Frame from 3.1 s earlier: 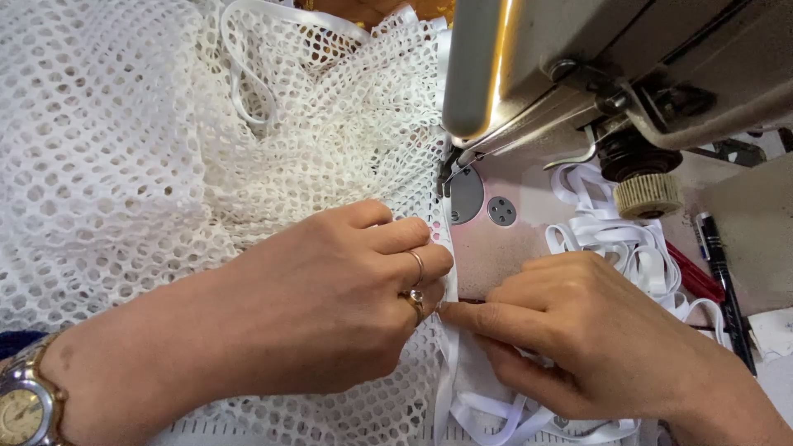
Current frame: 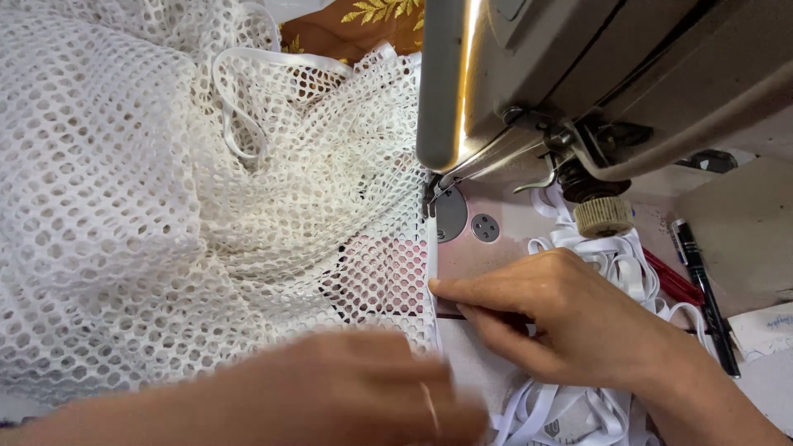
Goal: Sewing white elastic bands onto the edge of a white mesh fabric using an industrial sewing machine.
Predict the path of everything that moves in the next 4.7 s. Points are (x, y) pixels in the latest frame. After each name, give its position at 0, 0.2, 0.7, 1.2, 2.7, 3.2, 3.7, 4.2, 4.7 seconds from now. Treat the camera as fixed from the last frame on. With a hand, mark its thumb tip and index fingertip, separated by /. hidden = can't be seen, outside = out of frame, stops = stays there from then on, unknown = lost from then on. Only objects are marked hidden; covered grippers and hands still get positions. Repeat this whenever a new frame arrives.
white mesh fabric: (217, 204) (207, 200) (208, 201) (212, 199) (211, 202) (209, 205) (211, 200) (202, 196) (164, 201)
white elastic band: (432, 279) (427, 279) (428, 258) (428, 257) (426, 264) stops
left hand: outside/(475, 428) (377, 280)/(402, 268) (389, 286)/(416, 270) (392, 294)/(411, 272) (385, 299)/(407, 267) (384, 294)/(410, 258) (392, 281)/(417, 239) (394, 280)/(422, 224) (373, 216)/(371, 170)
right hand: (467, 315)/(431, 293) (462, 313)/(421, 290) (474, 279)/(436, 253) (467, 261)/(426, 233) (454, 257)/(423, 227) (457, 261)/(426, 228) (456, 261)/(425, 229) (454, 263)/(425, 224) (463, 273)/(434, 246)

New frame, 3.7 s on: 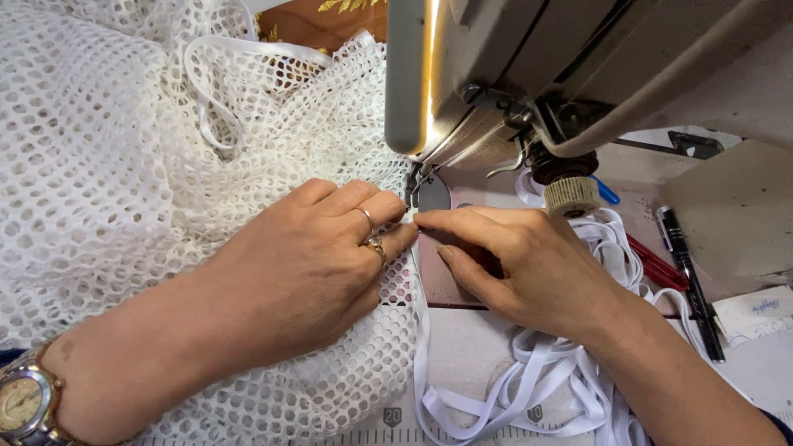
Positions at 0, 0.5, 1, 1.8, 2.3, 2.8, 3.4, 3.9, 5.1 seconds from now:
white mesh fabric: (198, 192) (189, 188) (151, 194) (167, 197) (170, 198) (160, 196) (167, 195) (177, 194) (178, 187)
white elastic band: (415, 258) (416, 258) (418, 257) (429, 359) (435, 371) (439, 345) (445, 427) (413, 291) (412, 298)
left hand: (383, 271)/(408, 229) (385, 270)/(413, 214) (364, 206)/(361, 161) (422, 310)/(400, 322) (412, 293)/(414, 318) (403, 302)/(427, 315) (440, 391)/(395, 390) outside/(393, 433) (386, 315)/(373, 320)
right hand: (447, 251)/(416, 219) (445, 253)/(416, 214) (454, 262)/(425, 236) (469, 415)/(485, 395) outside/(532, 438) (440, 385)/(489, 338) outside (446, 298)/(422, 282) (469, 303)/(429, 315)

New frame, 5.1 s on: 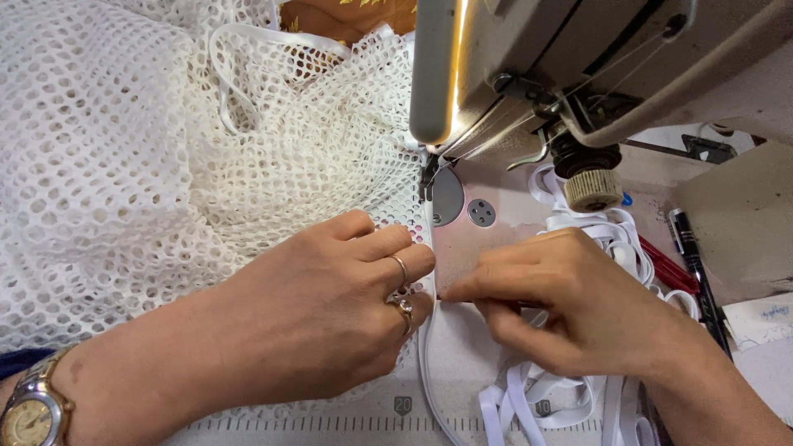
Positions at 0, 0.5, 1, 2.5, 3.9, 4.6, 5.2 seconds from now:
white elastic band: (432, 291) (437, 291) (437, 289) (435, 299) (434, 294) (431, 272) (430, 280)
left hand: (407, 306)/(393, 311) (404, 302)/(397, 309) (400, 318)/(378, 319) (405, 332)/(404, 285) (396, 339)/(417, 285) (397, 342)/(408, 279) (405, 334)/(435, 259)
right hand: (489, 298)/(450, 308) (488, 305)/(439, 304) (486, 310)/(436, 305) (468, 325)/(433, 316) (483, 298)/(444, 312) (476, 288)/(433, 269) (477, 301)/(447, 288)

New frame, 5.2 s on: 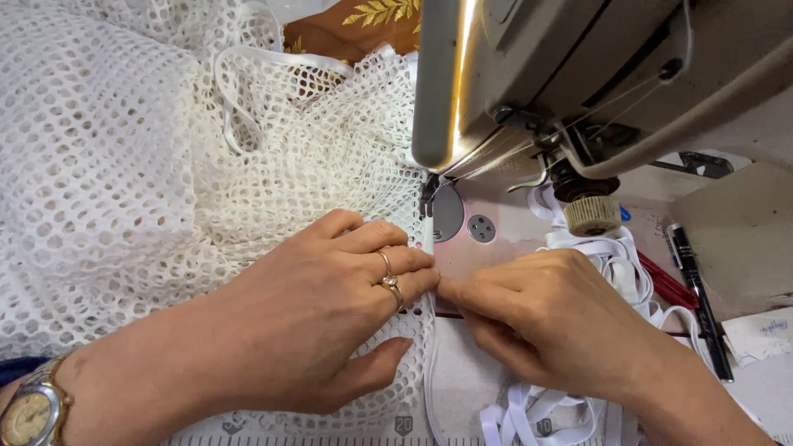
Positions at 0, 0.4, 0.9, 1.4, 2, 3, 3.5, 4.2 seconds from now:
white mesh fabric: (211, 192) (219, 190) (219, 196) (219, 190) (219, 194) (226, 188) (219, 190) (213, 185)
white elastic band: (430, 297) (433, 267) (433, 265) (433, 261) (433, 270) (435, 271) (434, 270) (445, 288)
left hand: (406, 353)/(435, 277) (406, 353)/(423, 288) (397, 342)/(414, 285) (396, 336)/(419, 277) (397, 327)/(428, 259) (396, 317)/(408, 261) (399, 299)/(413, 244) (412, 313)/(396, 308)
right hand: (477, 318)/(447, 306) (464, 262)/(429, 237) (462, 255)/(429, 229) (454, 255)/(429, 227) (456, 255)/(431, 224) (462, 256)/(430, 232) (458, 259)/(432, 223) (496, 301)/(442, 298)

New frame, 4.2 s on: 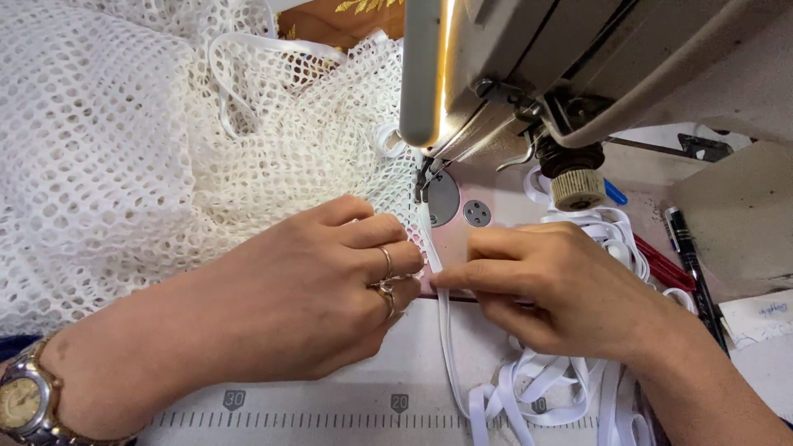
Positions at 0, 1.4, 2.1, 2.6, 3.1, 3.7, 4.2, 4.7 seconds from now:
white mesh fabric: (204, 173) (213, 171) (213, 184) (215, 185) (217, 190) stops
white elastic band: (437, 275) (433, 289) stops
left hand: (403, 299)/(389, 295) (335, 342)/(354, 323) (360, 332)/(412, 268) (372, 342)/(420, 256) (372, 333)/(426, 268) (370, 335)/(418, 270) (370, 333)/(416, 269) (367, 337)/(392, 290)
right hand: (489, 288)/(435, 285) (452, 314)/(428, 297) (453, 316)/(430, 301) (454, 320)/(433, 303) (457, 320)/(434, 302) (457, 319)/(434, 301) (458, 319)/(435, 301) (466, 313)/(443, 309)

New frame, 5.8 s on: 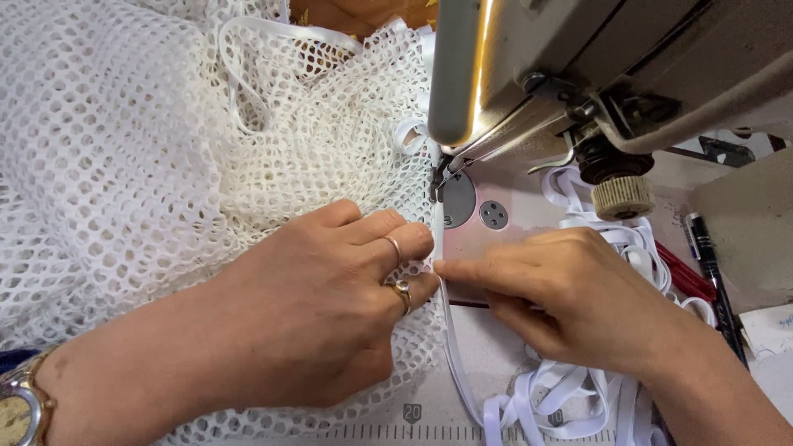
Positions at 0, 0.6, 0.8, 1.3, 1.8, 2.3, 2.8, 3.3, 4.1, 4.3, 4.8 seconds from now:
white mesh fabric: (223, 186) (213, 180) (216, 180) (217, 176) (225, 174) (222, 177) (219, 174) (216, 168) stops
white elastic band: (441, 273) (439, 247) (440, 251) (442, 246) (444, 248) (443, 254) (442, 254) (440, 255) (444, 268) (446, 271) (447, 282)
left hand: (389, 318)/(422, 283) (394, 317)/(429, 259) (390, 313)/(415, 265) (394, 308)/(422, 270) (399, 303)/(418, 263) (397, 303)/(419, 253) (399, 297)/(431, 234) (391, 276)/(433, 220) (393, 275)/(431, 223) (393, 275)/(434, 229) (407, 299)/(387, 302)
right hand: (489, 291)/(439, 273) (490, 252)/(451, 230) (480, 251)/(441, 223) (484, 246)/(440, 219) (478, 238)/(442, 208) (475, 243)/(445, 217) (469, 242)/(441, 211) (477, 250)/(446, 218) (507, 303)/(436, 292) (505, 293)/(481, 295) (503, 328)/(480, 334)

